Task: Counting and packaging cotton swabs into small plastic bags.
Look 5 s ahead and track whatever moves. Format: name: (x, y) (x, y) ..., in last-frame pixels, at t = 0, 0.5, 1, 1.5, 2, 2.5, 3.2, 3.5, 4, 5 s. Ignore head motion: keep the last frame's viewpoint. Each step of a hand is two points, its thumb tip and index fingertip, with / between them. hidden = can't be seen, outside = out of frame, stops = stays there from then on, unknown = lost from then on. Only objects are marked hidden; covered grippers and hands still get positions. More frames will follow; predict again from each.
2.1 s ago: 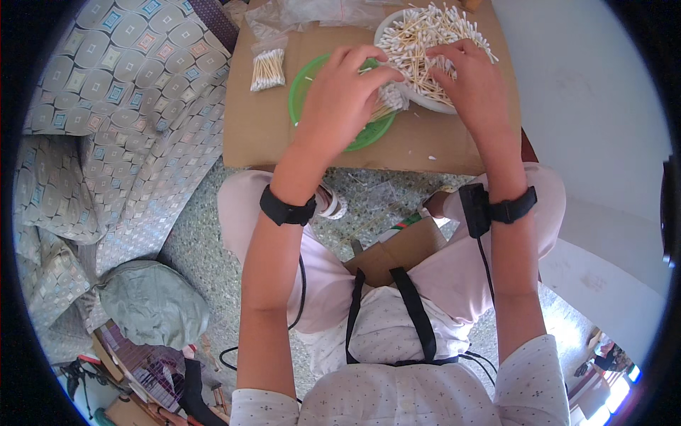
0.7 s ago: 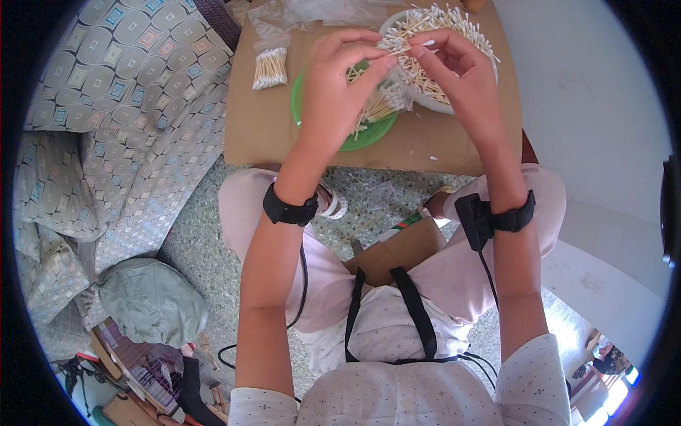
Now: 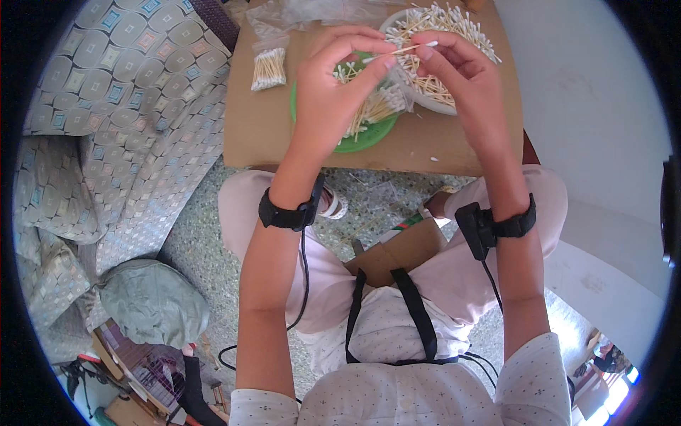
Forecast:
small clear plastic bag of cotton swabs: (387, 101) (393, 97) (396, 93) (398, 93) (396, 92) (394, 90) (396, 92) (395, 91) (394, 90) (388, 100)
wooden cotton swab: (404, 50) (423, 52) (415, 57) (409, 65) hidden hidden hidden hidden hidden hidden
left hand: (390, 63)/(389, 50) (391, 112)/(390, 50) (391, 107)/(388, 64) (392, 105)/(387, 69) (392, 104)/(389, 69) (392, 101)/(387, 68) (390, 102)/(388, 69) (390, 101)/(388, 69) (390, 101)/(388, 69) (378, 69)/(364, 54)
right hand: (418, 56)/(408, 42) (424, 57)/(424, 39) (425, 61)/(426, 50) (416, 66)/(418, 57) (406, 86)/(406, 78) (413, 99)/(408, 86) (406, 96)/(409, 85) (403, 98)/(407, 86) (407, 89)/(409, 79) (440, 75)/(438, 63)

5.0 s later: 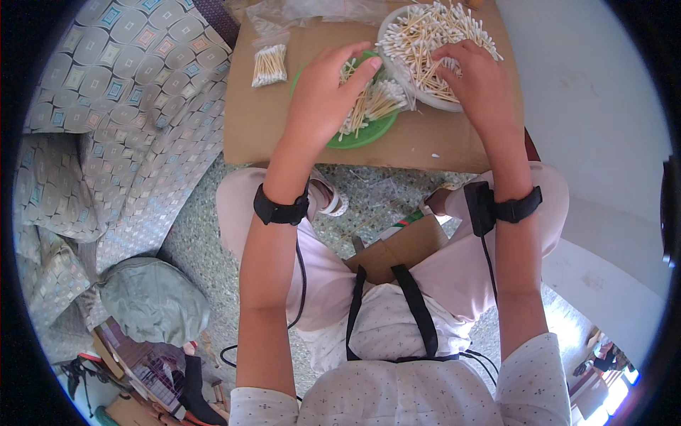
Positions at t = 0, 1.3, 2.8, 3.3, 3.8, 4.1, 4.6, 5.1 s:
small clear plastic bag of cotton swabs: (387, 97) (387, 97) (389, 88) (387, 93) (379, 54) (393, 52) (387, 60) (370, 68)
wooden cotton swab: hidden (399, 48) (404, 64) hidden hidden hidden hidden hidden
left hand: (378, 66)/(364, 51) (387, 59)/(381, 51) (405, 105)/(390, 41) (394, 86)/(384, 63) (347, 28)/(355, 26) (370, 48)/(366, 33) (368, 54)/(370, 43) (338, 32)/(348, 34)
right hand: (440, 72)/(438, 60) (420, 53)/(414, 41) (410, 69)/(414, 60) (398, 84)/(404, 85) (374, 90)/(392, 39) (385, 78)/(380, 58) (381, 91)/(371, 76) (380, 100)/(382, 69)

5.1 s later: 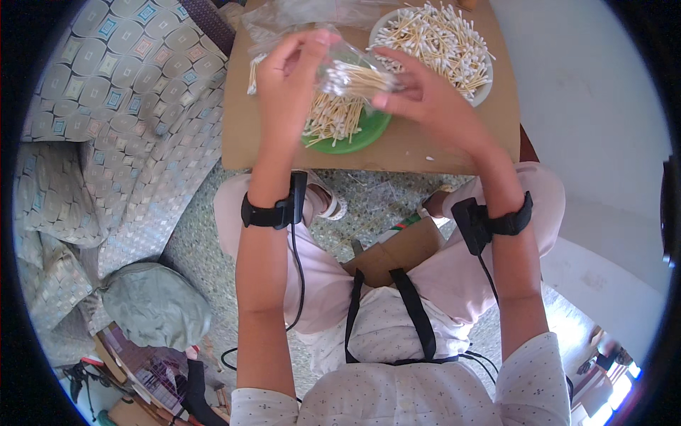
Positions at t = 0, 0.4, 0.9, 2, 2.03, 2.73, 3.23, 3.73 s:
small clear plastic bag of cotton swabs: (356, 75) (356, 90) (382, 93) (383, 104) stops
wooden cotton swab: hidden (394, 80) (398, 84) (403, 51) (403, 51) (420, 101) hidden hidden
left hand: (325, 40)/(335, 41) (350, 58)/(352, 62) (386, 82)/(384, 70) (392, 75)/(384, 68) (392, 76)/(384, 70) (388, 127)/(408, 71) (394, 117)/(402, 70) (386, 113)/(390, 72)
right hand: (369, 105)/(372, 75) (416, 83)/(411, 55) (409, 82)/(406, 68) (409, 58)/(398, 44) (412, 56)/(400, 42) (435, 99)/(433, 87) (402, 111)/(398, 99) (393, 112)/(398, 103)

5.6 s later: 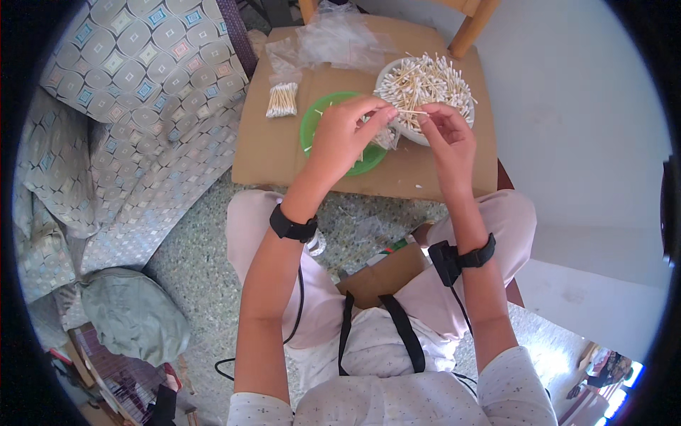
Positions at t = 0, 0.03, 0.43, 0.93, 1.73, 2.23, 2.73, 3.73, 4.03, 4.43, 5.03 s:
left hand: (392, 118)/(391, 115) (392, 117)/(390, 113) (395, 123)/(391, 105) (384, 156)/(390, 113) (382, 148)/(389, 115) (382, 144)/(390, 104) (367, 128)/(369, 98) (387, 124)/(389, 101) (403, 143)/(412, 138) (401, 122)/(404, 101) (397, 120)/(389, 111)
right hand: (421, 118)/(423, 107) (420, 119)/(422, 108) (419, 118)/(415, 106) (405, 126)/(408, 116) (391, 138)/(394, 133) (417, 122)/(417, 114) (422, 126)/(425, 120) (426, 112)/(429, 107) (429, 110)/(431, 103) (429, 107)/(429, 99) (418, 114)/(417, 93)

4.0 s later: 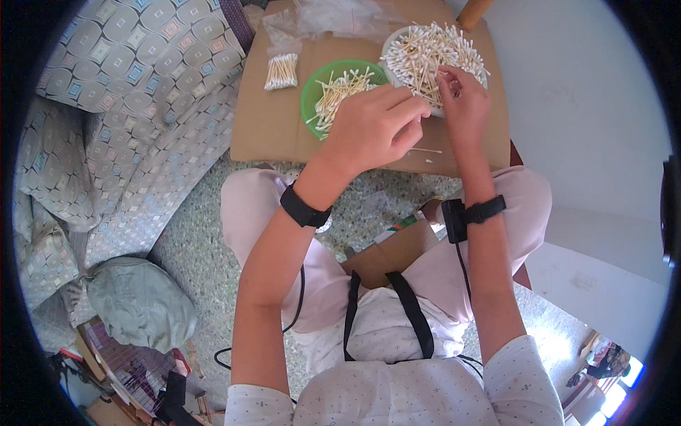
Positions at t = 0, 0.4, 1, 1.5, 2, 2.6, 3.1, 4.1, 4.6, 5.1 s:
wooden cotton swab: (426, 150) (426, 150) (426, 150) (426, 150) (426, 150) (426, 150) (426, 150) (418, 152) (435, 114) (432, 93)
wooden cotton swab: hidden (429, 81) (425, 80) (415, 84) (407, 92) hidden hidden hidden hidden hidden
left hand: (411, 112)/(421, 107) (409, 90)/(412, 67) (405, 88)/(396, 79) (395, 125)/(407, 67) (395, 117)/(399, 77) (389, 113)/(395, 80) (388, 116)/(393, 83) (391, 95)/(391, 59) (435, 128)/(430, 100) (418, 104)/(419, 92)
right hand: (438, 80)/(440, 73) (439, 75)/(439, 67) (428, 82)/(426, 60) (419, 87)/(417, 80) (406, 98)/(409, 82) (406, 100)/(413, 94) (397, 112)/(399, 104) (416, 157)/(420, 151) (424, 110)/(423, 106) (430, 100)/(429, 92)

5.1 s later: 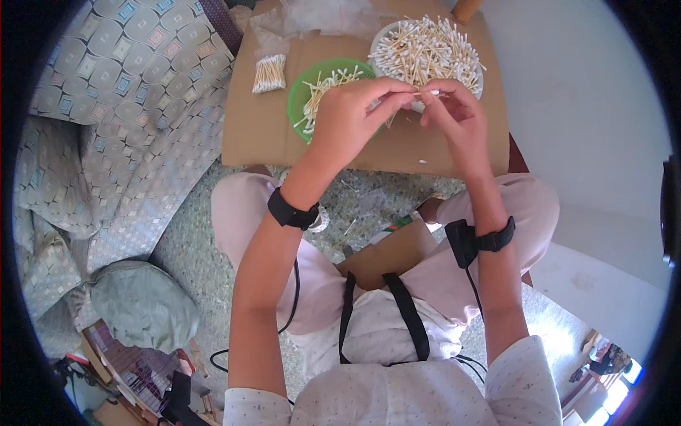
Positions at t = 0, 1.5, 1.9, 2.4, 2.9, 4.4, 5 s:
wooden cotton swab: hidden (447, 78) (414, 109) (410, 83) (412, 85) (410, 87) (412, 96)
left hand: (410, 102)/(411, 89) (392, 104)/(396, 87) (414, 123)/(411, 115) (398, 98)/(391, 95) (395, 97)/(388, 90) (395, 106)/(385, 92) (397, 121)/(391, 72)
right hand: (424, 98)/(422, 90) (456, 70)/(453, 56) (416, 91)/(414, 67) (425, 85)/(420, 72) (422, 86)/(413, 76) (420, 91)/(412, 79) (425, 89)/(427, 76)

